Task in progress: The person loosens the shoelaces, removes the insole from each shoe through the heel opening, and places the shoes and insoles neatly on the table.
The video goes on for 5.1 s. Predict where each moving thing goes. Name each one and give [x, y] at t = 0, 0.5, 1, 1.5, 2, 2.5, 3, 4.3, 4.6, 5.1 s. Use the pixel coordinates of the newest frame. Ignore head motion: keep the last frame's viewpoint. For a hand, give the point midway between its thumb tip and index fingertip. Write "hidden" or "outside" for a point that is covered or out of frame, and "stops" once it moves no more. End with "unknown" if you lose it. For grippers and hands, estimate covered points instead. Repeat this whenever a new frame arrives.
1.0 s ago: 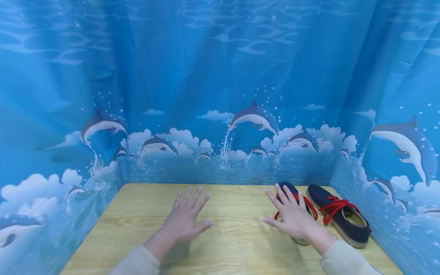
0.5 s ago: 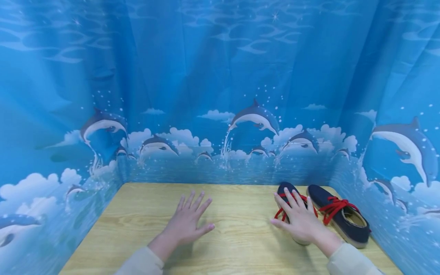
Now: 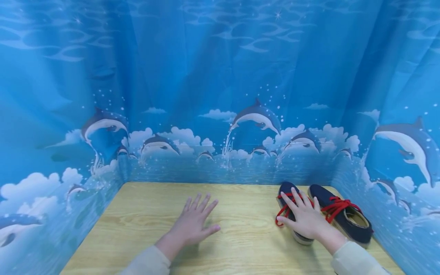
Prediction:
navy canvas shoe: [296, 211] [296, 211] [296, 211] [296, 211] [296, 211] [296, 214] [295, 214] [279, 220] [276, 222] [272, 223]
red shoelace: [287, 204] [287, 204] [287, 204] [287, 204] [287, 204] [288, 201] [287, 201] [274, 211] [273, 211] [268, 212]
right hand: [279, 204] [283, 204] [285, 203] [288, 201] [290, 199] [292, 202] [292, 205] [275, 214] [273, 216] [268, 219]

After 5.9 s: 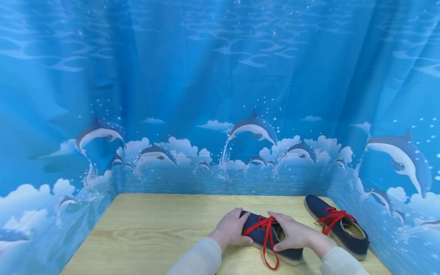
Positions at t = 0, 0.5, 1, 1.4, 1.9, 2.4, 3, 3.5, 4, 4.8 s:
navy canvas shoe: [268, 235] [264, 235] [256, 236] [248, 236] [243, 236] [241, 237] [235, 238] [232, 239] stops
red shoelace: [266, 224] [263, 224] [256, 225] [246, 225] [243, 224] [243, 224] [236, 227] [233, 228] stops
left hand: [252, 227] [250, 228] [241, 230] [233, 231] [227, 231] [222, 230] [213, 237] [211, 235] [208, 239] [208, 238]
right hand: [269, 230] [268, 233] [260, 233] [252, 233] [251, 231] [258, 234] [251, 235] [251, 234] [250, 235] [234, 217]

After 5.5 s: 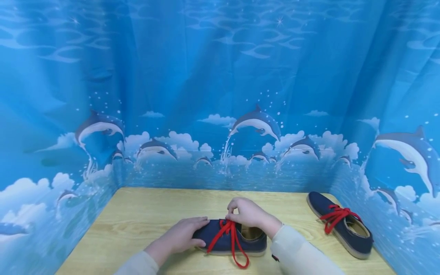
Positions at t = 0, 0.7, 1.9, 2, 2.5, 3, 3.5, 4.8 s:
red shoelace: [230, 225] [234, 220] [239, 219] stops
right hand: [227, 219] [233, 206] [266, 191] [268, 193] [264, 205] [256, 205] [243, 212] [248, 203]

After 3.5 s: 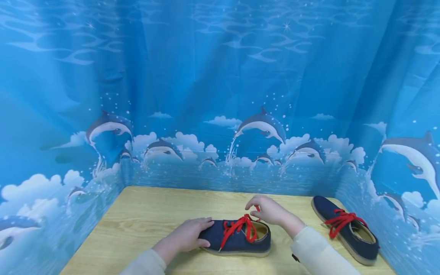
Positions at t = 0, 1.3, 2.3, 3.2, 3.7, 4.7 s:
right hand: [247, 213] [252, 205] [274, 191] [288, 192] [273, 199] [263, 211]

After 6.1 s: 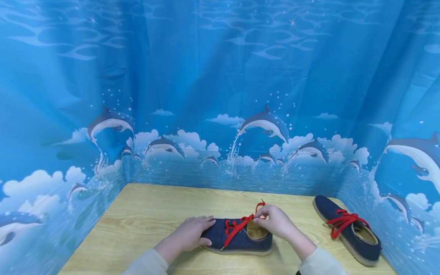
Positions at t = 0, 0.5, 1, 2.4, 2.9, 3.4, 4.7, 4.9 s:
right hand: [253, 222] [245, 220] [241, 224] [264, 179] [256, 190] [250, 199] [247, 217] [248, 216]

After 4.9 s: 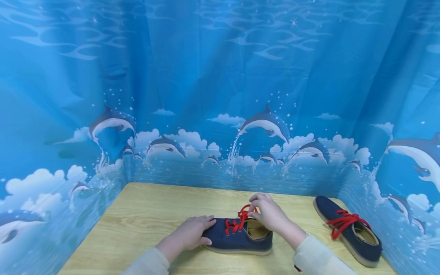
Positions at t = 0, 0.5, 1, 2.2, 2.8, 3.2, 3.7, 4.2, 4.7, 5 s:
right hand: [248, 216] [250, 199] [264, 177] [256, 184] [244, 192] [245, 199] [243, 210] [241, 220] [241, 226] [243, 227]

